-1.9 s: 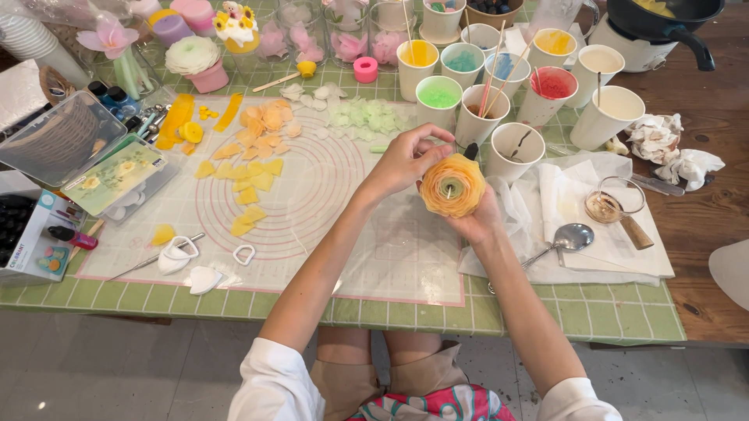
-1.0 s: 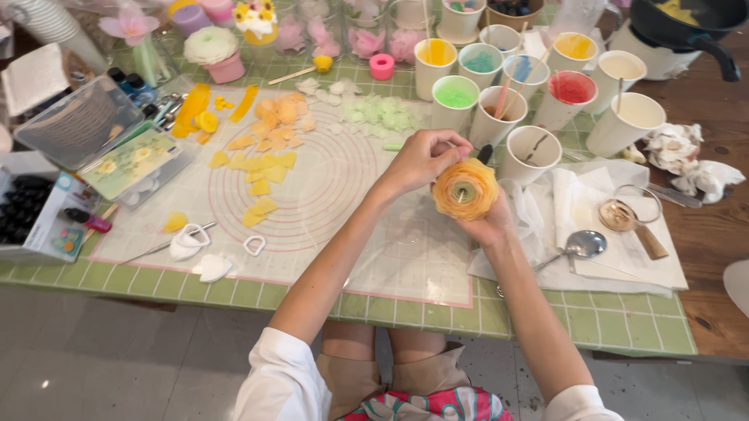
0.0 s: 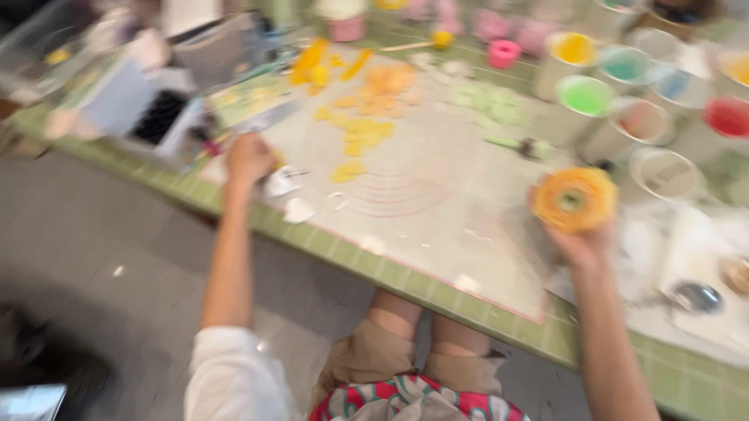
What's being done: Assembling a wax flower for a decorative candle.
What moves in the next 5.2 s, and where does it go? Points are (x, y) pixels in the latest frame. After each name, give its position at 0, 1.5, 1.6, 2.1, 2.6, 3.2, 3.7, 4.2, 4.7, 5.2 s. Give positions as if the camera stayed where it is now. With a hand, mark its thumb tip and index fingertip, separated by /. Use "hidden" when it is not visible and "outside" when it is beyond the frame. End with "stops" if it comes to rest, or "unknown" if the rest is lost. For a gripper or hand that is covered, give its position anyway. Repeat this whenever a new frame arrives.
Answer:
orange-yellow layered wax flower: (573, 200) (541, 195) (541, 196) (535, 191) (549, 199) (551, 205) stops
yellow wax petal: (274, 158) hidden hidden outside (565, 136) (582, 180) hidden hidden hidden hidden
left hand: (274, 156)/(268, 152) outside outside outside (560, 127)/(559, 120) (578, 169)/(580, 170) (578, 180)/(579, 180) (575, 179)/(577, 180) (572, 177)/(578, 179) (573, 173)/(578, 171)
right hand: (603, 183)/(576, 174) (567, 186)/(546, 171) (566, 187)/(545, 171) (565, 198)/(541, 191) (580, 181)/(544, 171) (581, 183)/(554, 172) (578, 182)/(555, 175) stops

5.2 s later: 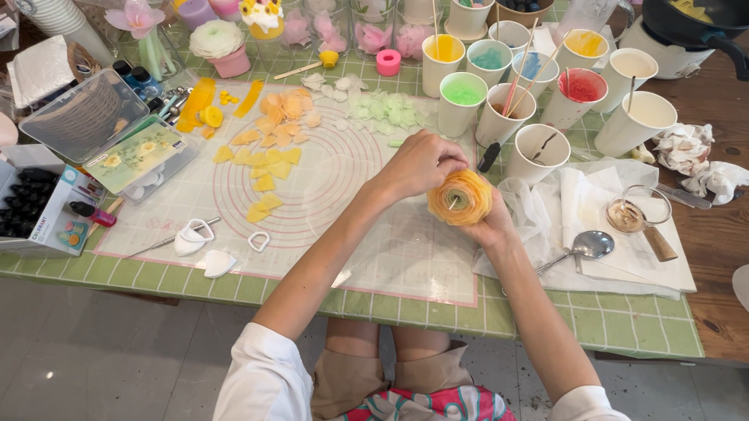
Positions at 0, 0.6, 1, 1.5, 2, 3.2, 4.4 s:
orange-yellow layered wax flower: (460, 198) (461, 196) (462, 197) (461, 195) (463, 192) (473, 186) (474, 185)
left hand: (459, 166)/(464, 163) (460, 164)/(464, 162) (460, 164)/(465, 162) (477, 162)/(473, 159) (485, 165)/(474, 161) (476, 150)/(472, 157) (459, 143)/(470, 161)
right hand: (474, 172)/(455, 170) (472, 172)/(454, 169) (473, 172)/(455, 169) (474, 167)/(449, 165) (476, 165)/(454, 161) (488, 163)/(466, 159) (490, 165)/(465, 158)

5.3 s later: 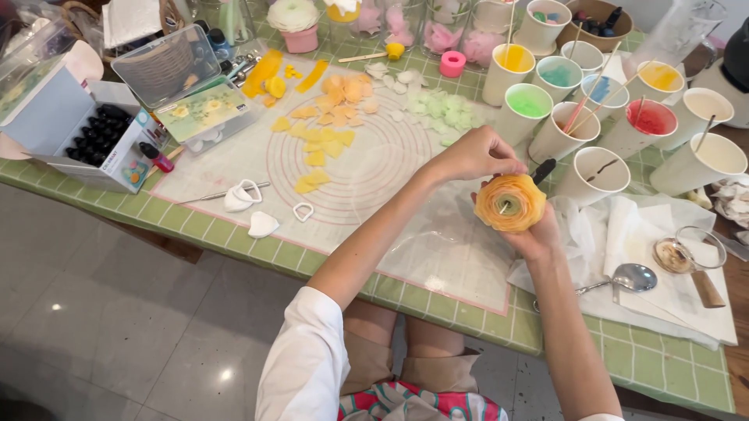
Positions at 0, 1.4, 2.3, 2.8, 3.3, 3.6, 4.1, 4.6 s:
orange-yellow layered wax flower: (510, 203) (517, 202) (487, 206) (486, 201) (493, 198) (491, 201) (509, 207) (510, 203)
yellow wax petal: (304, 186) (304, 186) (480, 122) hidden hidden hidden (674, 153) (535, 152)
left hand: (522, 170)/(517, 174) (320, 151)/(316, 151) (460, 128)/(460, 122) (710, 235)/(716, 237) (696, 239)/(705, 244) (716, 237)/(723, 241) (651, 152)/(649, 145) (520, 151)/(517, 148)
right hand: (528, 182)/(507, 171) (533, 180)/(516, 178) (506, 197)/(489, 186) (511, 188)/(491, 179) (515, 186)/(494, 176) (513, 189)/(493, 180) (530, 188)/(503, 178) (532, 187)/(503, 171)

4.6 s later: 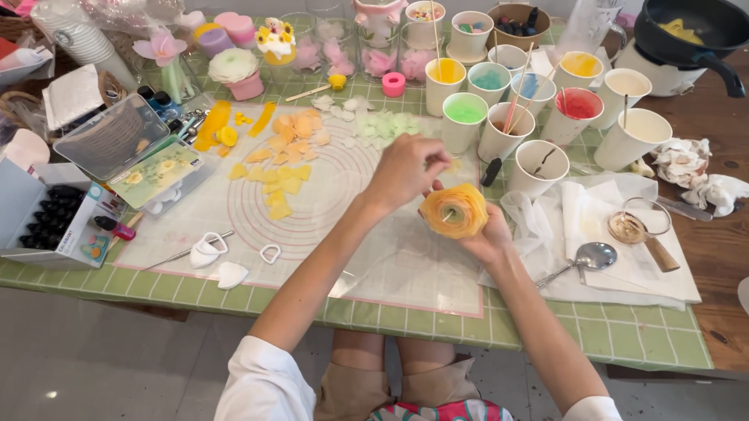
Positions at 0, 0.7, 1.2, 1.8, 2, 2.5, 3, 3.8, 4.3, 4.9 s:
orange-yellow layered wax flower: (454, 212) (459, 218) (458, 218) (457, 217) (457, 215) (459, 214) (470, 199) (457, 199) (453, 204) (453, 206)
left hand: (445, 164)/(442, 162) (454, 188)/(459, 188) (453, 191)/(460, 191) (455, 190)/(462, 190) (457, 187)/(464, 183) (456, 185)/(465, 178) (456, 160)/(463, 151) (453, 179)/(453, 173) (471, 181)/(468, 180) (477, 188)/(466, 183)
right hand: (471, 193)/(442, 183) (473, 195)/(452, 190) (471, 193)/(451, 191) (470, 194)/(452, 191) (472, 193)/(453, 188) (473, 191)/(453, 188) (490, 182)/(467, 171) (476, 182)/(443, 174) stops

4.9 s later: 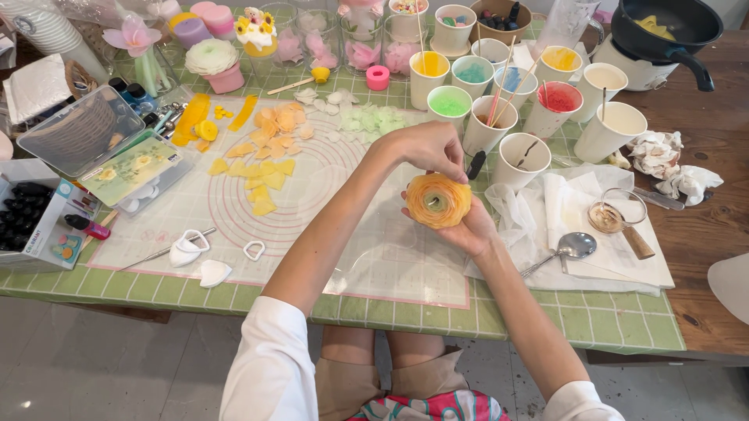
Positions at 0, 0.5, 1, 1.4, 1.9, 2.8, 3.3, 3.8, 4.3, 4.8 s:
orange-yellow layered wax flower: (438, 201) (439, 197) (443, 198) (443, 192) (440, 197) (436, 192) (432, 195) (418, 194) (428, 212) (431, 211)
yellow wax petal: (263, 207) (263, 207) (263, 207) (263, 207) (258, 192) hidden hidden (596, 160) (452, 182) hidden
left hand: (461, 183)/(450, 178) (458, 172)/(458, 171) (453, 172)/(455, 172) (266, 171)/(260, 171) (266, 187)/(258, 185) (622, 189)/(622, 187) (607, 197)/(615, 197) (599, 153)/(595, 147) (451, 174)/(453, 173) (445, 182)/(450, 182)
right hand: (457, 176)/(423, 173) (458, 175)/(426, 170) (462, 175)/(431, 169) (459, 174)/(430, 169) (461, 177)/(428, 172) (458, 174)/(422, 167) (449, 177)/(417, 172) (448, 185)/(411, 188) (450, 184)/(412, 184) (452, 182)/(415, 179)

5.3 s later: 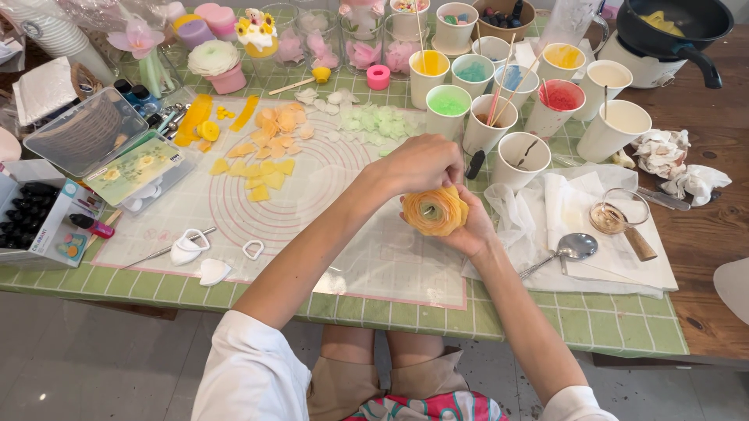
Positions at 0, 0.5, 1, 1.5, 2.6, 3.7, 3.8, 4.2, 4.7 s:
orange-yellow layered wax flower: (434, 210) (434, 209) (436, 207) (439, 204) (453, 195) (455, 197) (455, 197) (467, 189) (463, 162)
left hand: (442, 181)/(448, 183) (440, 185)/(446, 186) (434, 180)/(440, 175) (432, 177)/(442, 177) (452, 167)/(457, 159) (479, 182)/(478, 171) (480, 182)/(478, 171) (480, 178)/(477, 151) (454, 155)/(452, 142)
right hand: (453, 182)/(418, 179) (452, 186)/(421, 182) (452, 187)/(422, 178) (454, 182)/(428, 175) (468, 174)/(444, 167) (473, 173)/(446, 164) (473, 173)/(446, 163) (485, 169)/(457, 159) (483, 140)/(446, 136)

